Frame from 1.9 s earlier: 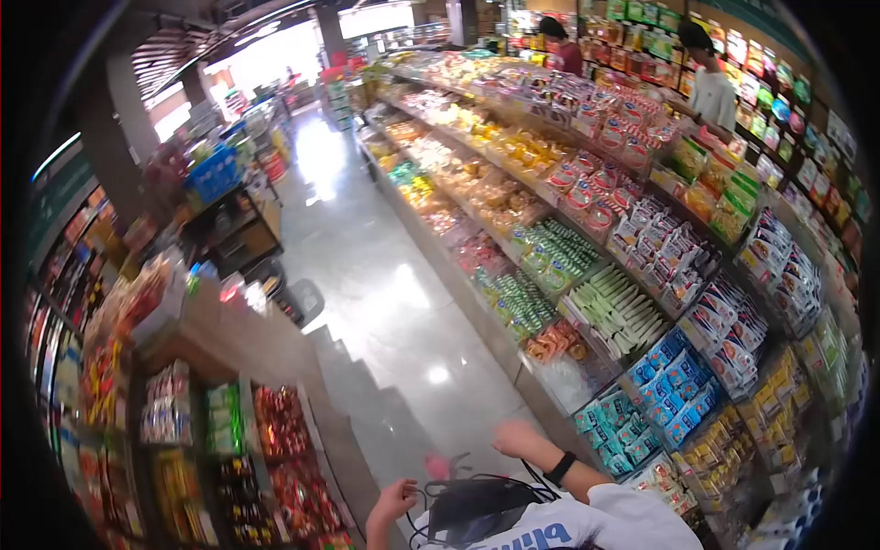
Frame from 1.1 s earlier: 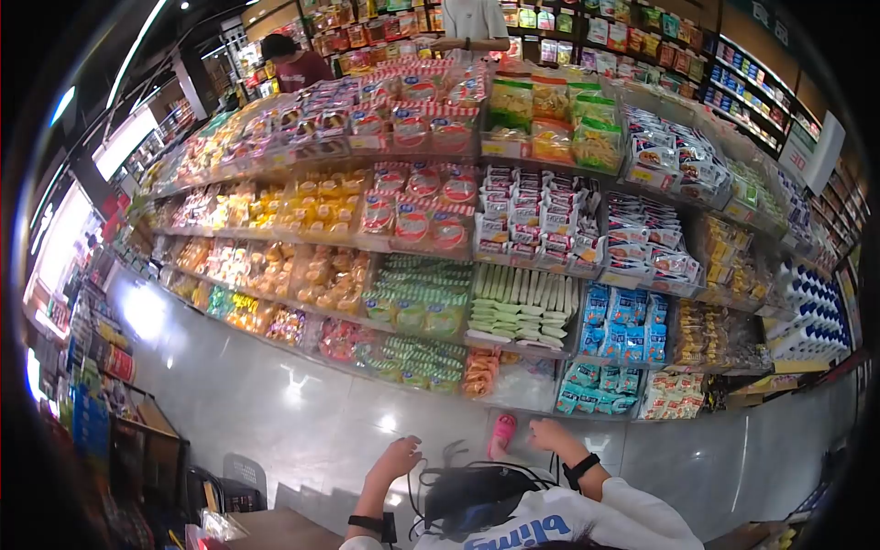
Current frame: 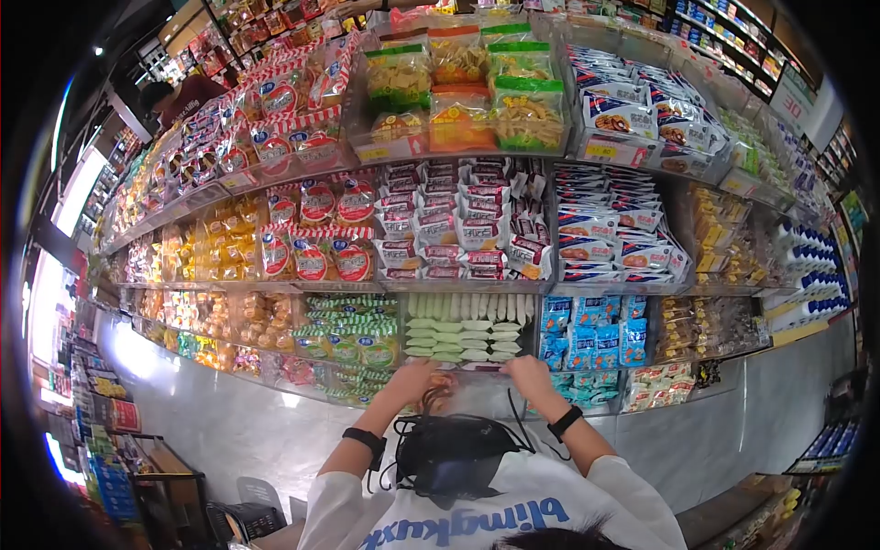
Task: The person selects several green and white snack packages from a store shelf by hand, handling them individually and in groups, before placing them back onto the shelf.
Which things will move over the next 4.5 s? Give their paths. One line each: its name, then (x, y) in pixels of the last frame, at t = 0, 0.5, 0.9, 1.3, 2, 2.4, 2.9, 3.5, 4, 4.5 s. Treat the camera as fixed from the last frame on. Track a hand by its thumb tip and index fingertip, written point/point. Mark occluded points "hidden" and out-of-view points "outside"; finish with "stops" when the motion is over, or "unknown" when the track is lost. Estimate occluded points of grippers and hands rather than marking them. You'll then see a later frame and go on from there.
white snack packet: hidden hidden hidden hidden (406, 338) (346, 418) (360, 426) (381, 502) (351, 507) (364, 488)
white snack packet: hidden hidden hidden hidden hidden hidden (478, 352) (379, 494) (348, 499) (362, 482)
left hand: (433, 381)/(439, 363) (434, 386)/(441, 363) (426, 393)/(439, 359) (432, 372)/(434, 357) (410, 360)/(406, 344) (352, 424)/(348, 409) (366, 436)/(358, 427) (380, 512)/(378, 478) (343, 509)/(352, 491) (366, 511)/(367, 491)
right hand: (512, 370)/(512, 370) (506, 377)/(506, 366) (512, 369)/(511, 358) (511, 358)/(510, 354) (500, 350)/(501, 345) (515, 362)/(514, 359) (506, 349)/(510, 346) (386, 494)/(393, 488) (350, 521)/(349, 490) (364, 502)/(364, 474)

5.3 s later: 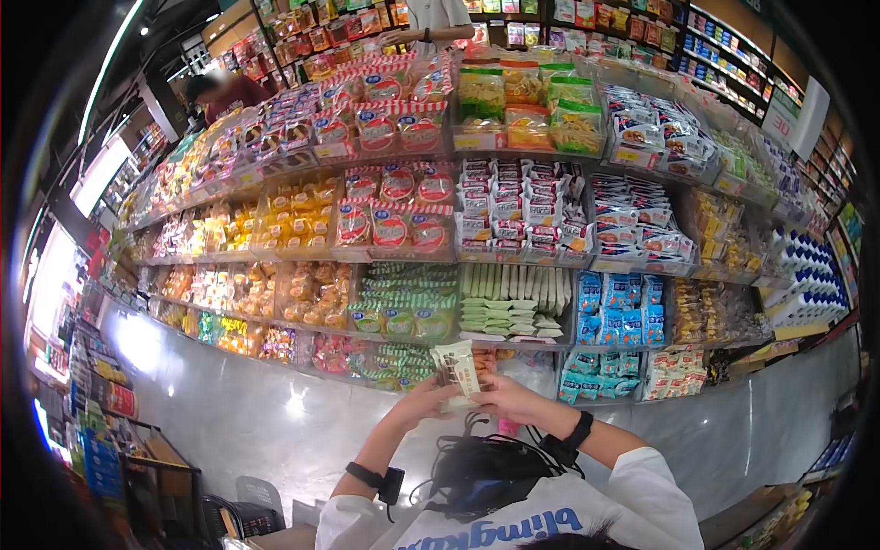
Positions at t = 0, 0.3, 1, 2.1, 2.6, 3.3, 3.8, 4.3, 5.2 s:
white snack packet: (457, 373) (464, 337) (427, 299) (456, 303) (418, 365) (469, 348) (489, 351) (446, 330) (404, 290)
white snack packet: (457, 368) (467, 331) (436, 287) hidden hidden hidden hidden hidden hidden
left hand: (455, 387)/(455, 381) (466, 340)/(463, 341) (446, 314)/(433, 298) (474, 302)/(468, 297) (425, 358)/(412, 346) (491, 351)/(472, 326) (488, 340)/(485, 334) (444, 328)/(430, 330) (401, 305)/(402, 298)
right hand: (472, 393)/(464, 387) (517, 353)/(513, 351) (566, 324)/(561, 315) (554, 321)/(552, 313) (557, 326)/(552, 321) (518, 388)/(510, 365) (499, 358)/(510, 313) (444, 330)/(442, 306) (431, 286)/(430, 286)

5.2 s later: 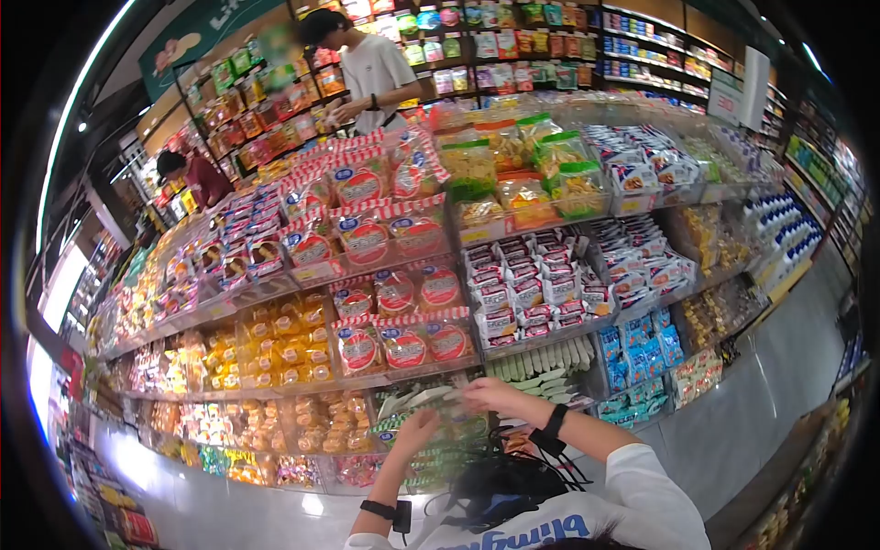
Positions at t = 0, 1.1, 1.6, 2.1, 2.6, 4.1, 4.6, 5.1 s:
white snack packet: (429, 399) (383, 405) stops
white snack packet: hidden hidden hidden (584, 354) (516, 389) (497, 421) (487, 443) (476, 443)
white snack packet: hidden hidden hidden hidden hidden (567, 383) (513, 434) (486, 434)
left hand: (437, 419)/(432, 410) (549, 389)/(539, 383) (554, 390)/(540, 384) (581, 390)/(559, 360) (527, 414)/(501, 392) (483, 436)/(476, 418) (480, 434)/(487, 437) (493, 458)/(486, 437)
right hand: (466, 394)/(462, 392) (566, 371)/(563, 363) (570, 367)/(568, 363) (591, 344)/(593, 345) (563, 367)/(561, 364) (571, 362)/(569, 353) (506, 435)/(500, 420) (489, 431)/(485, 414)

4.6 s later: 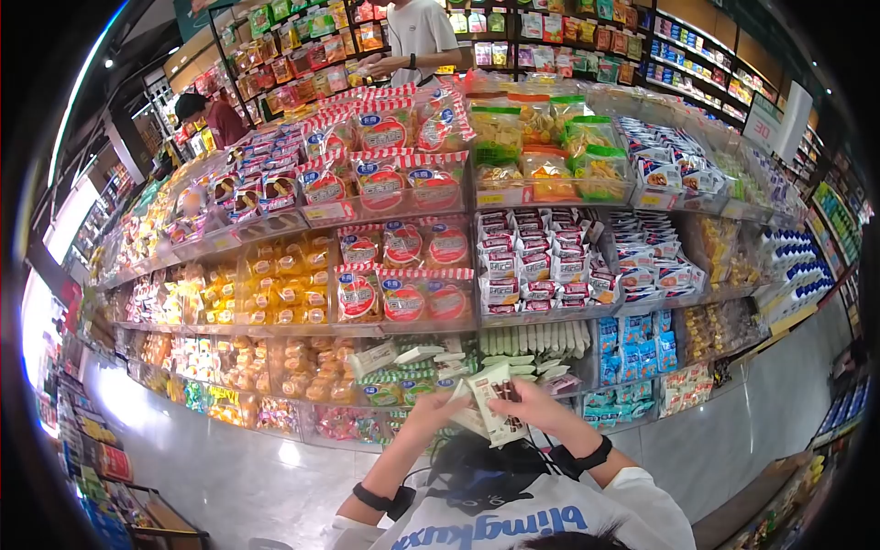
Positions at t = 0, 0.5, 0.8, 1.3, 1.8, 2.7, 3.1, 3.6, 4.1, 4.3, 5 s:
white snack packet: (470, 408) (459, 406) (411, 383) (385, 352) (387, 354) hidden hidden hidden hidden hidden hidden
white snack packet: (498, 404) (471, 400) (413, 381) (385, 351) (413, 350) hidden hidden hidden hidden hidden hidden
bunch of white snack packets: hidden hidden hidden hidden hidden hidden hidden (511, 381) (459, 365) (461, 365) (433, 398)
left hand: (465, 398)/(471, 404) (474, 425)/(471, 404) (409, 396)/(417, 393) (388, 367)/(377, 352) (419, 405)/(418, 396) (469, 407)/(469, 396) (469, 399)/(467, 387) (505, 407)/(502, 368) (458, 392)/(436, 356) (425, 375)/(424, 370) (409, 393)/(412, 375)
right hand: (491, 404)/(487, 388) (474, 398)/(473, 380) (459, 407)/(457, 392) (518, 416)/(518, 408) (561, 390)/(563, 375) (551, 382)/(541, 364) (561, 373)/(560, 367) (523, 384)/(504, 371) (474, 366)/(477, 349) (477, 352)/(473, 343) (428, 392)/(432, 378)

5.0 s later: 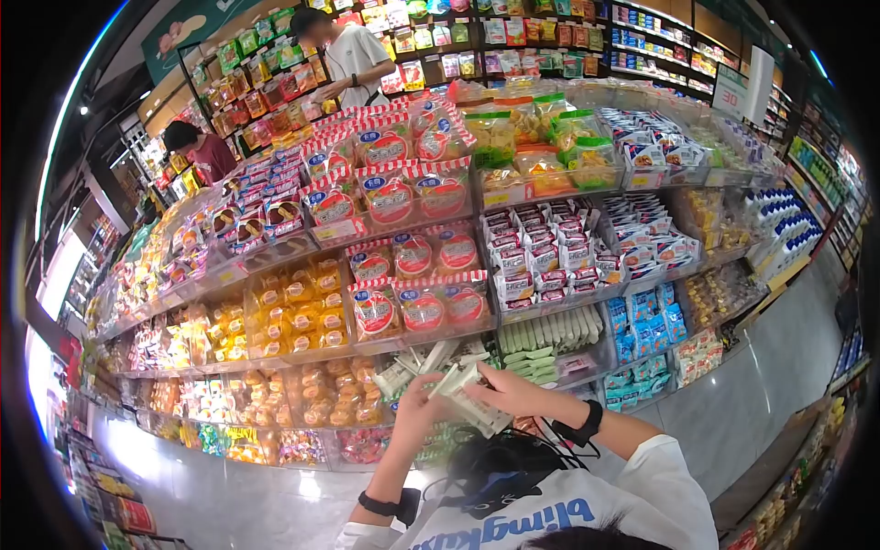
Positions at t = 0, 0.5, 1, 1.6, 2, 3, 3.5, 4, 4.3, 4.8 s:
bunch of white snack packets: (469, 399) (467, 404) (393, 368) (394, 370) stops
green snack packet: hidden hidden hidden hidden hidden (562, 337) (542, 341) (533, 348) (522, 354) (491, 355)
left hand: (448, 395)/(446, 378) (460, 408)/(461, 397) (403, 374)/(397, 369) (408, 384)/(389, 369) (510, 387)/(510, 380) (561, 362)/(552, 359) (549, 365)/(542, 361) (541, 371)/(535, 366) (531, 379)/(525, 371) (502, 383)/(493, 368)
right hand: (469, 389)/(468, 377) (465, 389)/(466, 356) (526, 392)/(528, 367) (580, 398)/(581, 387) (568, 379)/(566, 373) (581, 315)/(574, 318) (561, 370)/(557, 363) (564, 371)/(560, 364) (570, 374)/(565, 368) (568, 354)/(565, 354)

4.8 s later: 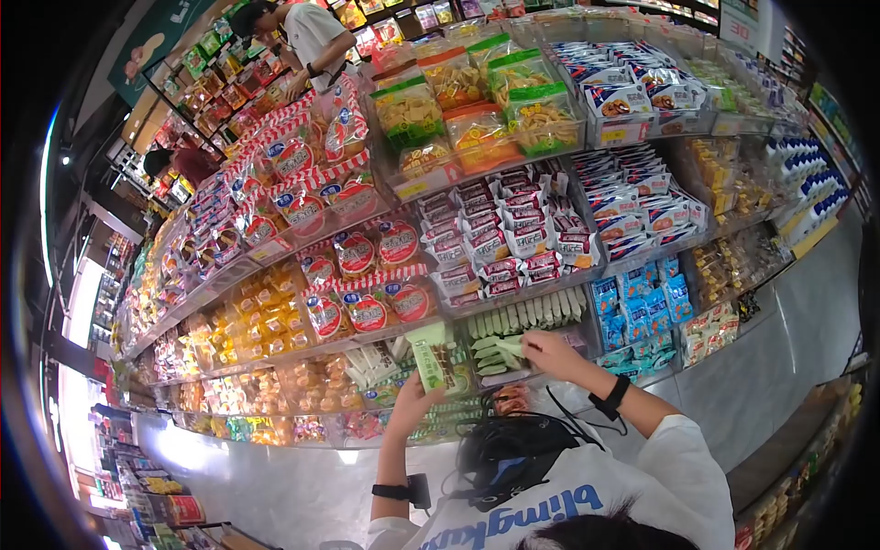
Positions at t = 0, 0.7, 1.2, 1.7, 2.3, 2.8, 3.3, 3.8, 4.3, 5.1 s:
green snack packet: (435, 359) (441, 376) (416, 378) (435, 379) (456, 371) (450, 379) (438, 383) (433, 382) (428, 371) (456, 392)
green snack packet: (512, 349) (442, 373) (416, 378) (435, 379) hidden hidden hidden hidden hidden hidden
green snack packet: hidden hidden (516, 339) (513, 348) (469, 370) (450, 379) (438, 383) (433, 382) hidden hidden
green snack packet: hidden hidden hidden hidden hidden hidden hidden (520, 358) (450, 374) (462, 390)
left hand: (443, 390)/(439, 371) (449, 402)/(446, 378) (425, 396)/(424, 386) (444, 399)/(440, 381) (457, 386)/(455, 362) (457, 398)/(448, 370) (445, 400)/(433, 376) (440, 395)/(434, 380) (440, 390)/(431, 364) (462, 398)/(471, 380)
right hand: (526, 353)/(524, 352) (469, 355)/(467, 359) (531, 357)/(528, 347) (524, 335)/(527, 330) (503, 414)/(500, 413) (508, 399)/(494, 386) (513, 351)/(514, 346) (524, 357)/(520, 358) (492, 389)/(465, 362) (469, 407)/(477, 352)

